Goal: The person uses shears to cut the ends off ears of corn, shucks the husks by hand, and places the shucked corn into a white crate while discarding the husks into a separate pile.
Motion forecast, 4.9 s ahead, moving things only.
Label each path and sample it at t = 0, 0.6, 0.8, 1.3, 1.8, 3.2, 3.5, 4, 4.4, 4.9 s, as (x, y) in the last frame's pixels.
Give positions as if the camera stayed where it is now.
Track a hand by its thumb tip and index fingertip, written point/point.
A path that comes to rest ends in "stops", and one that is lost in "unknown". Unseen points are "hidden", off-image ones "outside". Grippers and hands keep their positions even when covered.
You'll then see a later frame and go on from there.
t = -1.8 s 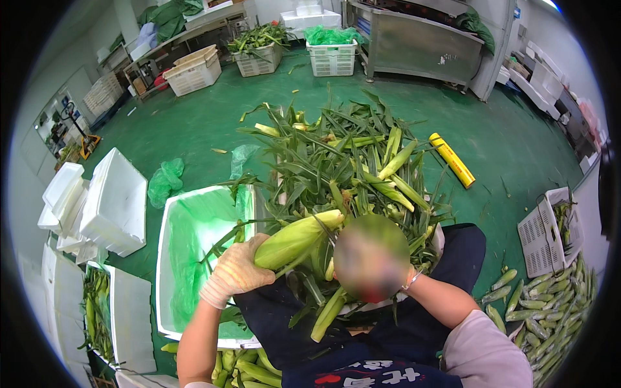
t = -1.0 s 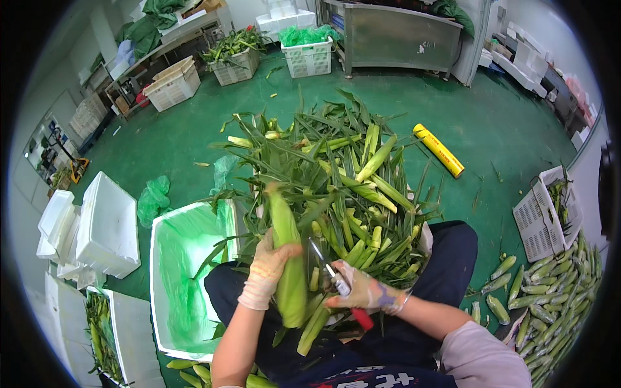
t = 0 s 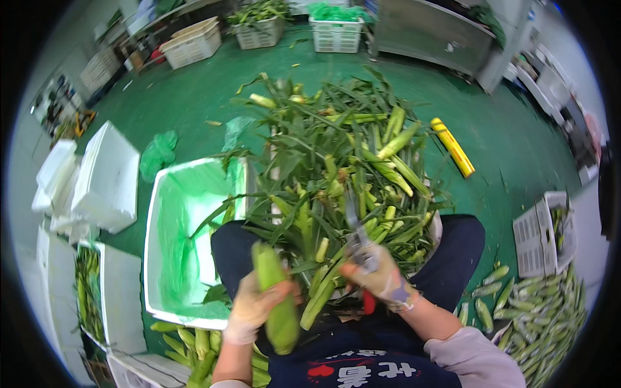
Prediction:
red-handled shears: (361, 247) (363, 247) (367, 245) (374, 257) (299, 292) (380, 233) (358, 233) (348, 203) (405, 155) (390, 212)
ear of corn: hidden (218, 227) (226, 228) (194, 244) (206, 170) (293, 231) (321, 251) (325, 277) (185, 298) hidden
left hand: (281, 290)/(280, 280) (214, 253)/(211, 253) (231, 241)/(225, 247) (201, 261)/(202, 255) (174, 156)/(186, 152) (299, 238)/(308, 220) (313, 248)/(326, 226) (329, 273)/(324, 253) (137, 315)/(154, 305) (191, 295)/(188, 293)
right hand: (342, 273)/(344, 258) (352, 262)/(356, 250) (354, 260)/(359, 245) (356, 280)/(367, 257) (292, 324)/(309, 274) (364, 256)/(364, 244) (347, 252)/(348, 236) (318, 224)/(320, 214) (379, 162)/(385, 156) (380, 224)/(386, 192)

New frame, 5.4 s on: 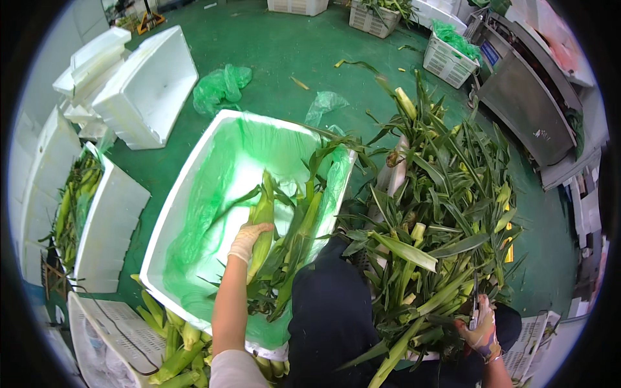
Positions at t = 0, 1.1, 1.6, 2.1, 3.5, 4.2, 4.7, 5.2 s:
red-handled shears: (475, 315) (440, 323) (461, 300) (430, 302) (436, 318) (451, 351) (473, 319) (408, 299)
ear of corn: (261, 228) (451, 266) (466, 284) (458, 260) (482, 317) (507, 349) outside hidden
left hand: (270, 229)/(265, 228) (415, 199)/(391, 190) (435, 220)/(417, 212) (414, 195)/(414, 205) (415, 322)/(416, 292) (460, 344)/(444, 304) outside/(224, 361) (264, 262)/(258, 261)
right hand: (456, 324)/(473, 298) (422, 336)/(432, 312) (456, 308)/(468, 282) (415, 314)/(453, 289) (424, 342)/(442, 287) (437, 371)/(437, 342) (459, 328)/(457, 316) (404, 303)/(413, 291)

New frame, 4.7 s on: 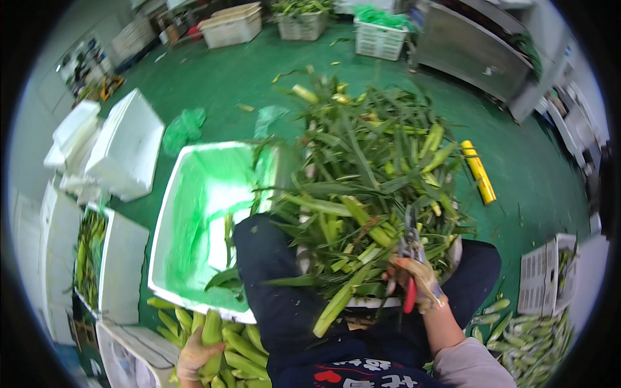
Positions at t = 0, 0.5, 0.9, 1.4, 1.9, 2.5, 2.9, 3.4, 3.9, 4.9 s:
red-handled shears: (412, 252) (369, 256) (361, 260) (331, 261) (370, 214) (423, 222) (429, 210) (426, 202) (400, 232) (346, 260)
ear of corn: hidden hidden (252, 254) (191, 164) (297, 203) (309, 208) (407, 147) (334, 179) (348, 217) (292, 224)
pale green corn husk: hidden hidden hidden hidden hidden hidden hidden (410, 176) (398, 208) (398, 208)
left hand: (226, 352)/(212, 330) (241, 253)/(238, 254) (259, 268)/(249, 268) (213, 213)/(199, 191) (277, 258)/(279, 209) (279, 237)/(299, 204) (375, 170)/(372, 148) (339, 163)/(343, 166) (336, 252)/(327, 216) (253, 205)/(280, 200)
right hand: (396, 262)/(395, 253) (367, 261)/(372, 248) (355, 275)/(365, 249) (320, 291)/(333, 238) (363, 239)/(373, 186) (409, 237)/(428, 196) (404, 217)/(434, 194) (416, 219)/(432, 202) (390, 253)/(387, 237) (328, 281)/(362, 244)

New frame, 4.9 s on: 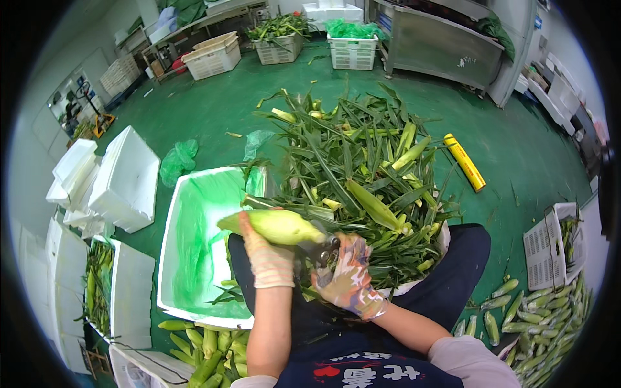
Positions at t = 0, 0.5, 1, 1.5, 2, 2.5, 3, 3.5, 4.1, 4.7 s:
red-handled shears: (327, 254) (361, 268) (377, 253) (361, 263) (312, 226) (390, 227) (406, 203) (372, 222) (359, 236) (389, 261)
ear of corn: (274, 227) (192, 296) hidden hidden hidden hidden hidden hidden hidden hidden
ear of corn: hidden hidden (271, 281) (239, 275) (259, 227) (264, 206) (377, 170) (335, 180) (295, 167) (308, 237)
left hand: (237, 213)/(262, 208) (195, 290)/(185, 289) (256, 268)/(251, 268) (238, 273)/(237, 277) (229, 271)/(231, 240) (242, 235)/(257, 204) (356, 135)/(349, 118) (325, 157)/(336, 160) (300, 194)/(278, 168) (324, 244)/(338, 228)
right hand: (314, 276)/(339, 237) (341, 282)/(347, 267) (364, 271)/(369, 253) (344, 281)/(353, 250) (299, 253)/(312, 201) (371, 241)/(380, 212) (379, 209)/(393, 198) (363, 227)/(377, 202) (346, 246)/(361, 218) (372, 274)/(370, 263)

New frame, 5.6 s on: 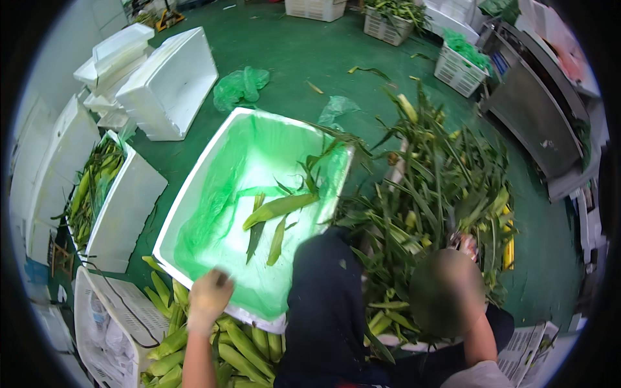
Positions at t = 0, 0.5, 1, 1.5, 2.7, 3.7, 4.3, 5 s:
red-handled shears: (458, 241) (400, 325) (422, 302) (408, 284) (459, 305) (473, 325) (431, 302) (445, 292)
ear of corn: (278, 209) (270, 213) (244, 160) (382, 219) (456, 251) (322, 360) hidden hidden
bunch of husk scraps: (267, 236) (267, 236) (267, 236) (267, 236) (267, 236) (267, 236) (267, 236) (302, 189)
left hand: (230, 285)/(224, 283) (280, 209)/(280, 201) (214, 135)/(226, 134) (337, 189)/(351, 183) (446, 283)/(440, 242) (322, 361)/(321, 343) (265, 236)/(238, 215) (306, 201)/(298, 185)
right hand: (435, 273)/(453, 252) (397, 333)/(403, 316) (405, 326)/(432, 295) (389, 285)/(436, 261) (444, 325)/(461, 276) (460, 337)/(457, 323) (412, 323)/(421, 302) (425, 301)/(441, 280)

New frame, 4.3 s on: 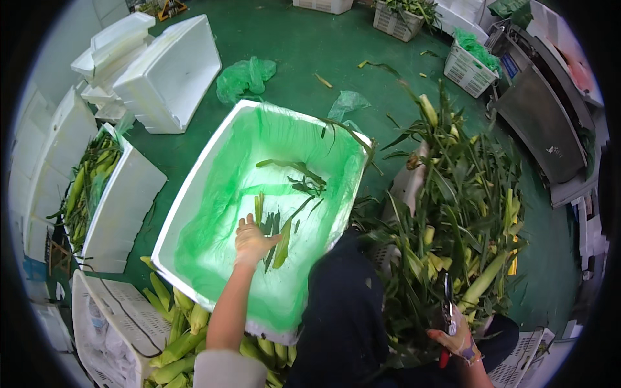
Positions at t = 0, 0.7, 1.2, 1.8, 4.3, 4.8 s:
red-handled shears: (448, 315) (461, 304) (484, 313) (481, 330) (557, 328) (512, 303)
bunch of husk scraps: (274, 236) (315, 184) (503, 96) hidden hidden hidden
white foam box: (264, 218) (264, 218) (264, 218) (257, 218) (104, 54) (80, 22)
green plastic liner bag: (262, 213) (262, 213) (262, 213) (262, 213) (484, 289) (470, 326)
left hand: (277, 239)/(248, 215) (319, 200)/(311, 182) (505, 146)/(481, 120) (235, 280)/(203, 268) (89, 171)/(97, 162) (406, 363)/(463, 279)
right hand: (428, 337)/(438, 315) (441, 313)/(457, 290) (458, 329)/(473, 299) (460, 336)/(472, 310) (549, 324)/(567, 308) (473, 381)/(473, 328)

